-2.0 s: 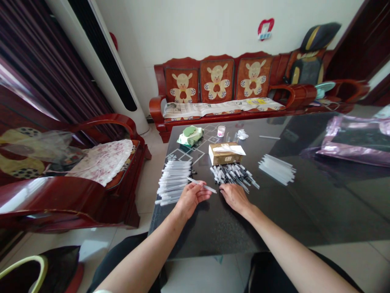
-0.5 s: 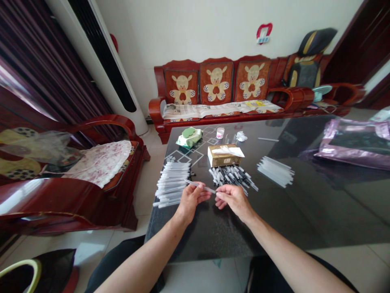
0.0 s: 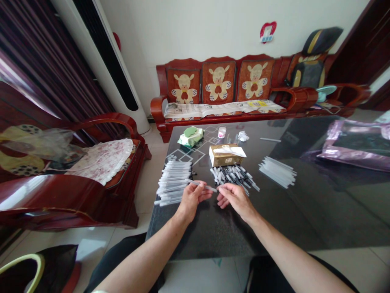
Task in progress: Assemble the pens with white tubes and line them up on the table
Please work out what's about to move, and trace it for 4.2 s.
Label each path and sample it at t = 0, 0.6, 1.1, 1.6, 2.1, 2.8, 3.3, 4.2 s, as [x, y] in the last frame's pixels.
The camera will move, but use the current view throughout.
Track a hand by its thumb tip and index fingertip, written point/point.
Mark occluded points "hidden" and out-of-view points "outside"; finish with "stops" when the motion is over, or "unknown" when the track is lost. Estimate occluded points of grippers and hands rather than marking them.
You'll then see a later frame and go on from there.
white translucent pen tube: [204, 186] [204, 186] [203, 186] [203, 186] [203, 186] [203, 187] [204, 188] [237, 163]
left hand: [204, 184]/[206, 185] [205, 184]/[206, 185] [205, 185]/[206, 185] [205, 184]/[206, 185] [205, 185]/[206, 185] [205, 185]/[206, 185] [208, 187]/[210, 187] [214, 176]/[218, 177]
right hand: [221, 188]/[217, 190] [219, 192]/[218, 195] [221, 189]/[219, 197] [220, 191]/[218, 195] [220, 189]/[218, 198] [219, 191]/[218, 196] [218, 192]/[217, 199] [246, 170]/[244, 174]

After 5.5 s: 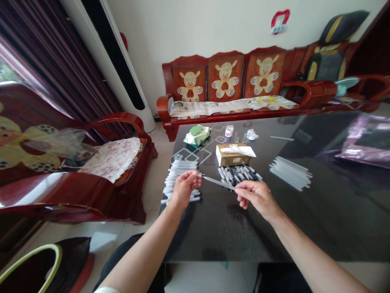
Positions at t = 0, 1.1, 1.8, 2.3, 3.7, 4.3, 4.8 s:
left hand: [197, 172]/[198, 173] [202, 175]/[203, 174] [204, 175]/[205, 171] [203, 175]/[205, 176] [201, 174]/[203, 179] [202, 176]/[204, 180] [204, 177]/[205, 181]

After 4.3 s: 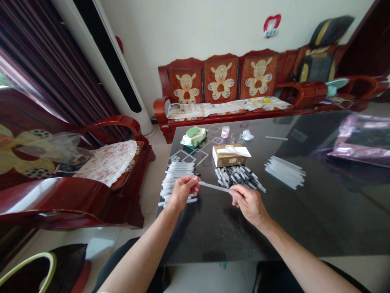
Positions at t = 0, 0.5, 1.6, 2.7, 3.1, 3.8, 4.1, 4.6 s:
white translucent pen tube: [214, 186] [215, 188] [210, 196] hidden hidden hidden hidden hidden
white translucent pen tube: hidden hidden hidden hidden hidden [276, 178] [266, 176] [213, 194]
left hand: [198, 178]/[200, 181] [201, 179]/[202, 182] [194, 176]/[195, 170] [182, 187]/[189, 184] [203, 191]/[208, 187] [220, 211]/[225, 211] [222, 208]/[226, 206] [216, 193]/[216, 198]
right hand: [232, 192]/[229, 195] [231, 191]/[231, 199] [225, 194]/[226, 204] [240, 184]/[237, 191] [256, 180]/[256, 185] [288, 187]/[290, 186] [275, 186]/[275, 187] [235, 198]/[235, 201]

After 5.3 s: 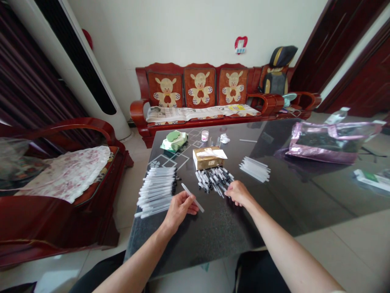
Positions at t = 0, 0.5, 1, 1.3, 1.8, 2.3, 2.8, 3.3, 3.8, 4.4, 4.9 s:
white translucent pen tube: [193, 198] [188, 193] [178, 186] [180, 187] [184, 189] [194, 197] [197, 202] [203, 206] [197, 196] stops
thin pen ink refill: [223, 187] [220, 185] [206, 203] [205, 203] [203, 200] hidden hidden hidden hidden hidden hidden
left hand: [195, 195]/[195, 200] [189, 191]/[191, 192] [179, 185]/[180, 184] [182, 185]/[183, 185] [185, 188]/[186, 187] [195, 197]/[195, 195] [196, 197]/[198, 200] [200, 206]/[199, 205] [193, 197]/[194, 198] stops
right hand: [226, 193]/[229, 196] [225, 190]/[228, 193] [220, 212]/[222, 213] [218, 213]/[220, 214] [214, 207]/[216, 210] [207, 208]/[204, 204] [209, 209]/[209, 209] [218, 202]/[215, 200] [230, 182]/[226, 182] [225, 184]/[222, 183] [218, 182]/[219, 184]

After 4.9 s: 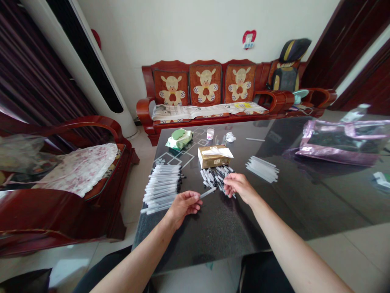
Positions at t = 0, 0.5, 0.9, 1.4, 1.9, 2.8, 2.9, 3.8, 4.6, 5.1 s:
right hand: [224, 181]/[224, 183] [219, 184]/[218, 186] [221, 183]/[218, 184] [220, 187]/[219, 188] [221, 188]/[219, 187] [219, 190]/[218, 189] [219, 190]/[219, 189] [218, 190]/[218, 189] [218, 188]/[220, 194] [220, 189]/[218, 189]

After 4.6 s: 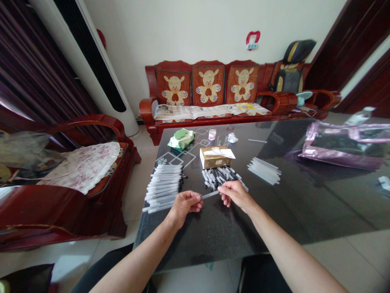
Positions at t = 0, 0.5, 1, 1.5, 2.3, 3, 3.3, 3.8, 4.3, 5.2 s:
white translucent pen tube: [205, 196] [204, 196] [205, 196] [205, 196] [205, 196] [205, 196] [204, 197] [205, 192] [217, 182] [220, 180]
left hand: [202, 196]/[201, 198] [202, 196]/[200, 197] [202, 196]/[201, 198] [201, 196]/[200, 197] [201, 196]/[200, 197] [201, 196]/[200, 197] [202, 196]/[201, 198] [193, 185]/[195, 183] [206, 196]/[214, 182] [206, 198]/[212, 183]
right hand: [219, 189]/[221, 195] [221, 190]/[219, 189] [221, 188]/[219, 190] [220, 190]/[219, 191] [219, 188]/[220, 194] [219, 190]/[219, 194] [218, 190]/[216, 194] [216, 197]/[217, 202] [222, 187]/[222, 192] [223, 185]/[224, 190]

